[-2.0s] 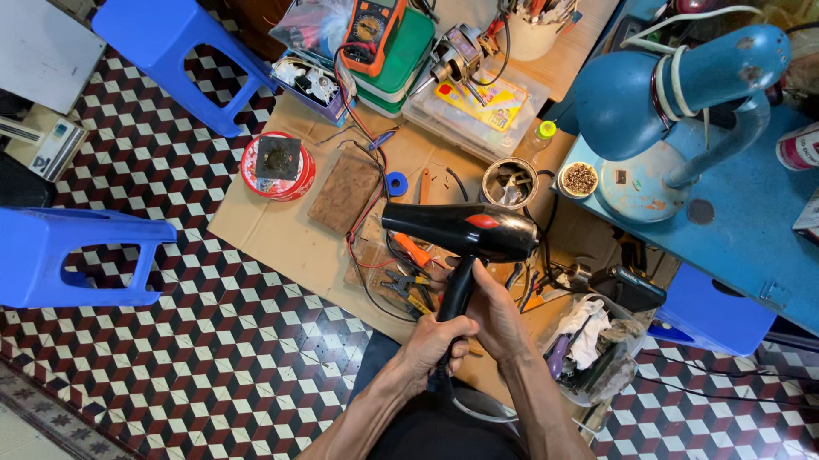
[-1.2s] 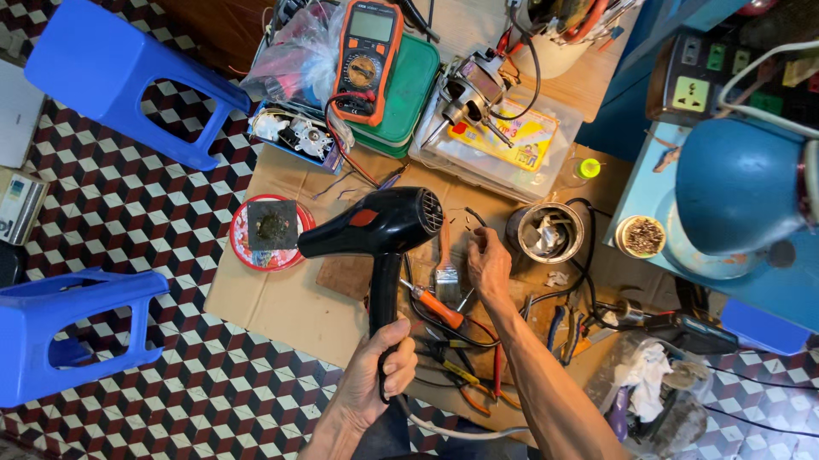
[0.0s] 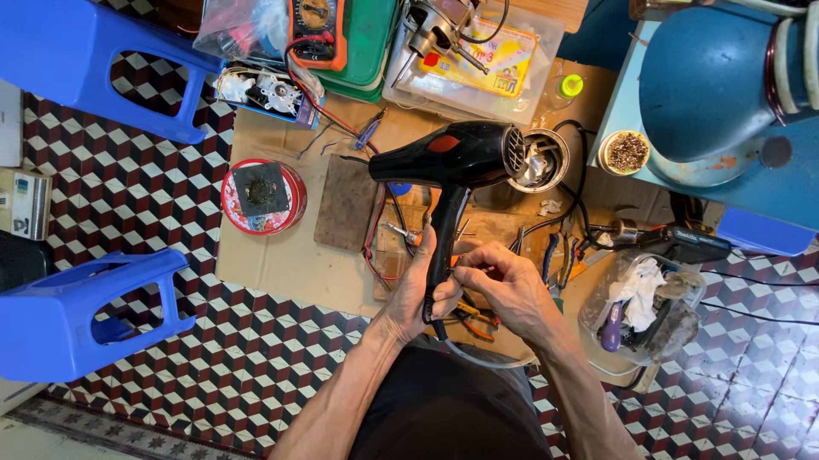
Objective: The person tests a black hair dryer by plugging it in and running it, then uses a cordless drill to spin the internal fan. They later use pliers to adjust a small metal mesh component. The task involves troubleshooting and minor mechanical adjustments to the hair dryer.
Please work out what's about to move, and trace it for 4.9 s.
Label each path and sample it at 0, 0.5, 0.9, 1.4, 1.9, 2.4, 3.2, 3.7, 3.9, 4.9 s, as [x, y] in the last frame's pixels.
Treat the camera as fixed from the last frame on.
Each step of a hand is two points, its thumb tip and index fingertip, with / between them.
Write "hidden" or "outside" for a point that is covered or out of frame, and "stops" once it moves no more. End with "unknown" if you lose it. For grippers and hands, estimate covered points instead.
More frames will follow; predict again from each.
black hair dryer with red accent and gray cord: [454, 166] [454, 174] [475, 180] [491, 214] [502, 231] [449, 248] [445, 192] [448, 175] [447, 173] [461, 183]
yellow and black cordless drill: [694, 240] [694, 240] [694, 240] [694, 240] [694, 240] [669, 222] [720, 349] [641, 351] [642, 342] [638, 338]
left hand: [420, 229]/[475, 248] [424, 245]/[476, 255] [456, 267]/[497, 269] [465, 278]/[517, 285] [481, 309]/[519, 325] [446, 329]/[494, 315] [429, 251]/[487, 255] [409, 241]/[484, 259] [409, 241]/[482, 259] [424, 253]/[484, 271]
right hand: [463, 272]/[462, 269] [451, 281]/[457, 282] [474, 295]/[467, 303] [635, 317]/[630, 311] [753, 250]/[747, 256] [668, 172]/[662, 178] [689, 371]/[702, 336] [616, 396]/[623, 357] [617, 388]/[621, 353] [599, 377]/[593, 358]

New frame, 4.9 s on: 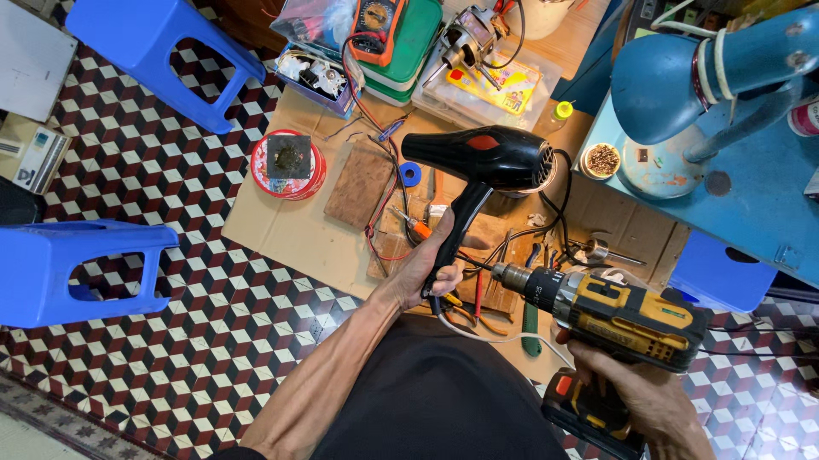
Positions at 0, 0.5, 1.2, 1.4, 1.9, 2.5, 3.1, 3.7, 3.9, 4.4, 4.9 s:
black hair dryer with red accent and gray cord: [481, 166] [482, 165] [483, 171] [485, 173] [484, 177] [483, 178] [481, 183] stops
yellow and black cordless drill: [612, 326] [612, 320] [607, 328] [608, 330] [603, 332] [600, 332] [595, 331] stops
left hand: [443, 214]/[487, 250] [445, 210]/[488, 248] [447, 216]/[487, 256] [448, 219]/[485, 258] [447, 221]/[483, 261] [447, 222]/[480, 263] [448, 223]/[478, 265] [436, 217]/[466, 261] [424, 211]/[472, 266] [429, 212]/[471, 264] [444, 220]/[471, 268]

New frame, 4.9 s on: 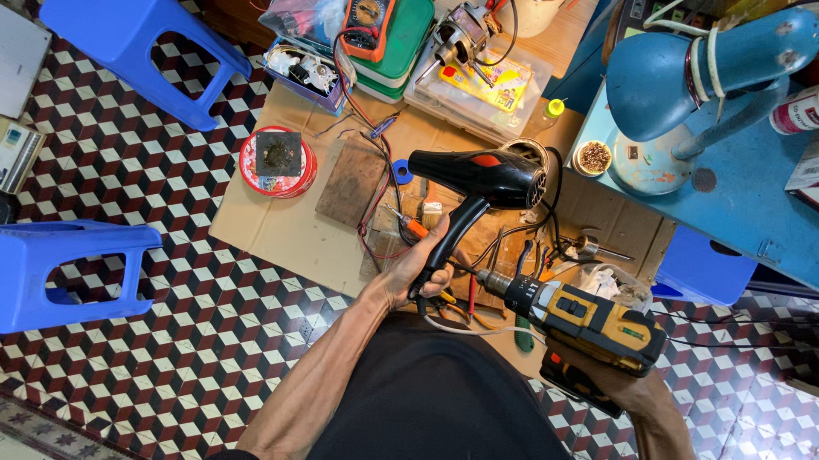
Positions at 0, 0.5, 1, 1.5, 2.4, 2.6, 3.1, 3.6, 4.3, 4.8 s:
black hair dryer with red accent and gray cord: [479, 185] [479, 187] [462, 199] [463, 197] [424, 162] [388, 157] [382, 181] [383, 193] [379, 203] [379, 203]
yellow and black cordless drill: [586, 327] [586, 326] [561, 328] [556, 347] [574, 302] [571, 281] [502, 223] [488, 207] [533, 247] [560, 283]
left hand: [439, 217]/[466, 265] [442, 221]/[464, 268] [431, 223]/[458, 262] [435, 233]/[449, 254] [423, 220]/[427, 224] [396, 201]/[396, 216] [393, 219]/[394, 229] [397, 224]/[397, 236] [426, 203]/[438, 224] [456, 183]/[469, 192]
right hand: [568, 355]/[564, 339] [565, 351]/[562, 335] [550, 350]/[555, 348] [547, 370]/[548, 354] [559, 331]/[560, 310] [552, 303]/[553, 294] [482, 232]/[488, 223] [472, 219]/[481, 208] [506, 262]/[514, 252] [523, 296]/[530, 287]

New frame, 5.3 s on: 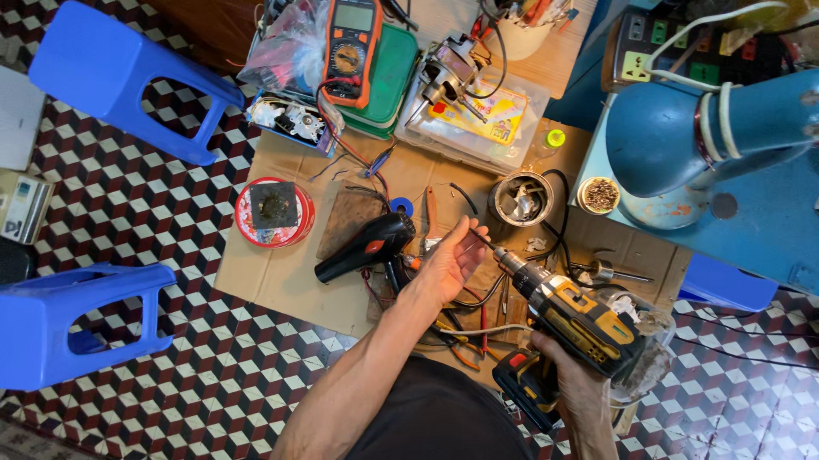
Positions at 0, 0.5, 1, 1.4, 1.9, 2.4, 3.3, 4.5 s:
black hair dryer with red accent and gray cord: [376, 245] [376, 245] [374, 246] [381, 239] [400, 236] [401, 236] [402, 238] [429, 242]
yellow and black cordless drill: [576, 326] [569, 325] [562, 334] [564, 342] [568, 332] [565, 326] [558, 322] [577, 315]
left hand: [466, 216]/[474, 221] [465, 246]/[478, 249] [414, 264]/[381, 250] [408, 278]/[402, 266] [422, 279]/[416, 263] [422, 282]/[415, 269] [423, 284]/[416, 271] [441, 287]/[430, 273]
right hand: [539, 340]/[548, 324] [533, 339]/[541, 324] [530, 355]/[536, 339] [527, 366]/[533, 355] [537, 362]/[538, 351] [532, 355]/[534, 348] [525, 352]/[527, 336] [544, 348]/[547, 342]

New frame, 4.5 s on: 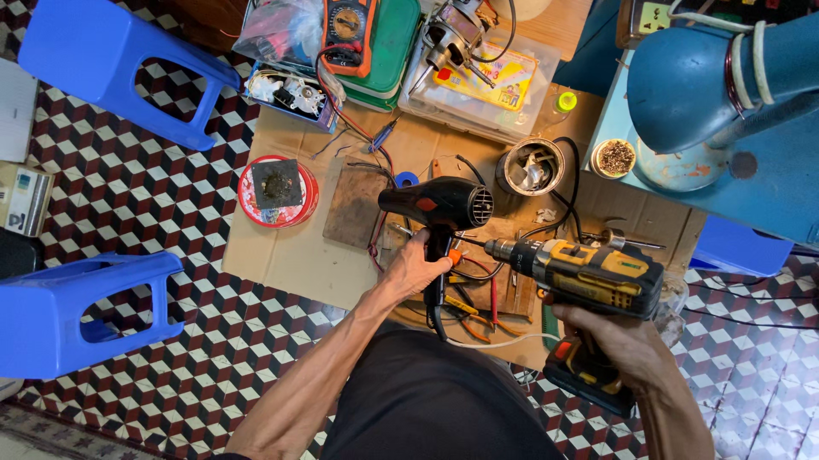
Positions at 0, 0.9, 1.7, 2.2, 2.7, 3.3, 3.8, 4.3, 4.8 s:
black hair dryer with red accent and gray cord: [438, 213] [441, 223] [443, 228] [447, 230] [450, 233] [451, 234] [453, 231] [516, 248] [348, 194]
yellow and black cordless drill: [592, 281] [585, 279] [583, 283] [582, 288] [580, 287] [571, 289] [573, 307] [619, 391] [720, 399]
left hand: [451, 259]/[439, 246] [448, 271]/[439, 251] [449, 276]/[440, 259] [450, 278]/[444, 261] [452, 283]/[445, 262] [452, 285]/[448, 264] [455, 287]/[444, 265] [502, 299]/[496, 272] [390, 234]/[374, 228]
right hand: [559, 316]/[562, 309] [556, 310]/[556, 309] [557, 313]/[560, 312] [562, 317]/[562, 304] [572, 314]/[577, 309] [574, 303]/[568, 270] [574, 330]/[572, 275] [612, 403]/[626, 358] [689, 397]/[692, 380]

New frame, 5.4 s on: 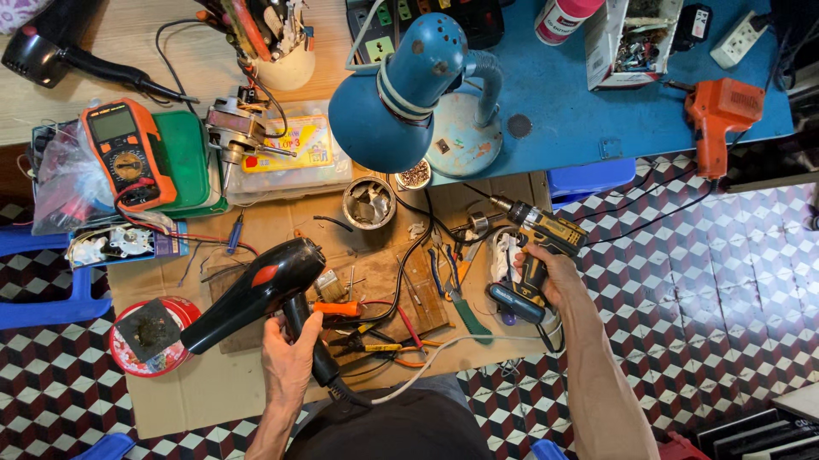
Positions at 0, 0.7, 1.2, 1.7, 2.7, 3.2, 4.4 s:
black hair dryer with red accent and gray cord: [265, 289] [271, 272] [290, 268] [267, 282] [245, 295] stops
left hand: [316, 316]/[300, 317] [323, 292]/[305, 287] [321, 296]/[293, 285] [294, 303]/[269, 296] [263, 300]/[251, 333] [182, 377]/[185, 405] [78, 326]/[109, 336]
right hand: [522, 237]/[519, 237] [500, 431]/[503, 426] [564, 410]/[564, 404] [444, 422]/[436, 409] [625, 455]/[634, 448] [760, 418]/[731, 421] [814, 452]/[808, 456]

